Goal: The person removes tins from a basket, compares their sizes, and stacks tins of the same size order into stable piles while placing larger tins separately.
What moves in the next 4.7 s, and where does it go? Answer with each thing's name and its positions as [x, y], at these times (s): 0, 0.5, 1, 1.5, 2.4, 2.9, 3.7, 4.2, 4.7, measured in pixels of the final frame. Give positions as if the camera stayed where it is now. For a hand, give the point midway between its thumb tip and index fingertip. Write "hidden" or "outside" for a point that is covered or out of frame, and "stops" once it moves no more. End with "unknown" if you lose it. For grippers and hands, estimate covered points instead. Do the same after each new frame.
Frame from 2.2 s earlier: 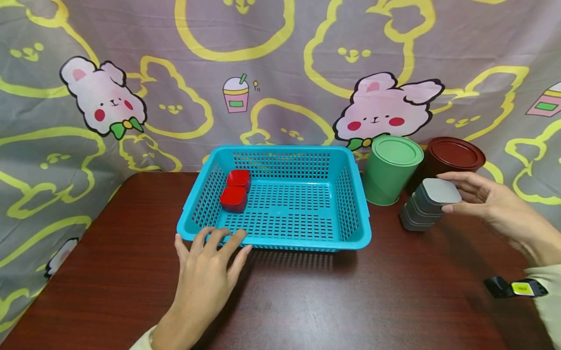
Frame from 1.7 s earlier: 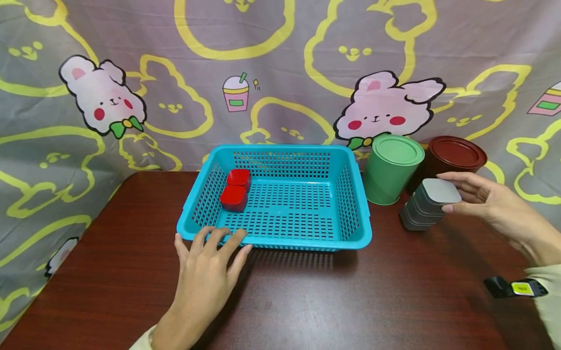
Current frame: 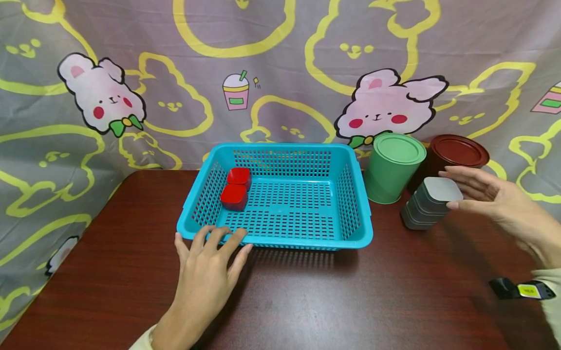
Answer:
right hand: [447, 185] [454, 176] [430, 166] [388, 159] [296, 148] [268, 145] [235, 167] [236, 180] [235, 187]

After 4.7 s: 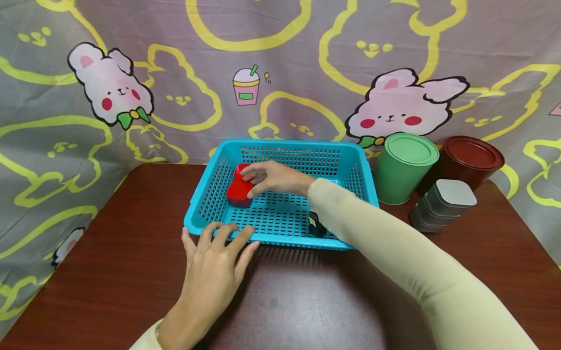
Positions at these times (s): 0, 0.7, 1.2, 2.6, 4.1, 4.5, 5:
red square tin: [239, 194] [239, 194] [237, 197] [243, 185] [315, 160] [356, 161] [412, 170]
right hand: [242, 184] [237, 191] [234, 194] [239, 183] [313, 156] [354, 156] [412, 164]

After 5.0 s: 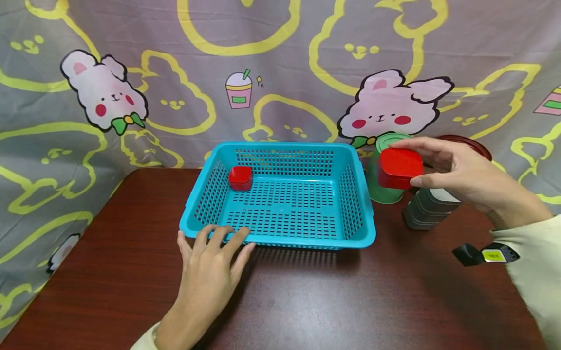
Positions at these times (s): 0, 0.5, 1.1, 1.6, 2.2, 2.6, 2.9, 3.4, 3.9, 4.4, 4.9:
red square tin: [401, 168] [438, 173] [455, 179] stops
right hand: [401, 163] [442, 169] [459, 173] [461, 175] [463, 175] [463, 175] [466, 173] [477, 162] [480, 155] [448, 157] [399, 158]

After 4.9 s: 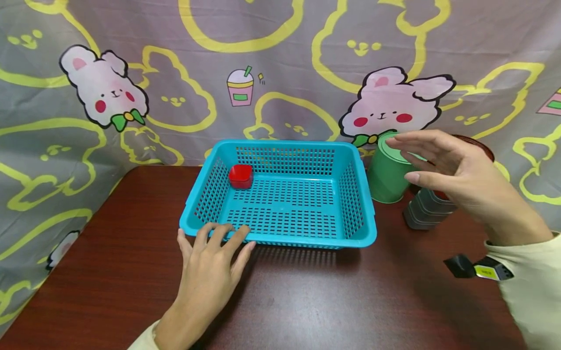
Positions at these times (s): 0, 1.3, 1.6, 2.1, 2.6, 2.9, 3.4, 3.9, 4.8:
right hand: [401, 156] [281, 136] [265, 137] [250, 145] [244, 160] [243, 166] [242, 170] [239, 174] [234, 179]

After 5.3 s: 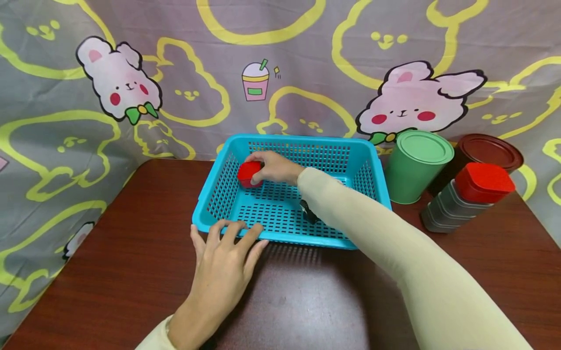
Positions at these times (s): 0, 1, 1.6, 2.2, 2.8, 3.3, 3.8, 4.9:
red square tin: [250, 174] [254, 162] [273, 158] [341, 156] [425, 154] [480, 161] [506, 162] [506, 166]
right hand: [246, 172] [249, 160] [270, 156] [337, 152] [422, 146] [480, 153] [509, 154] [510, 157]

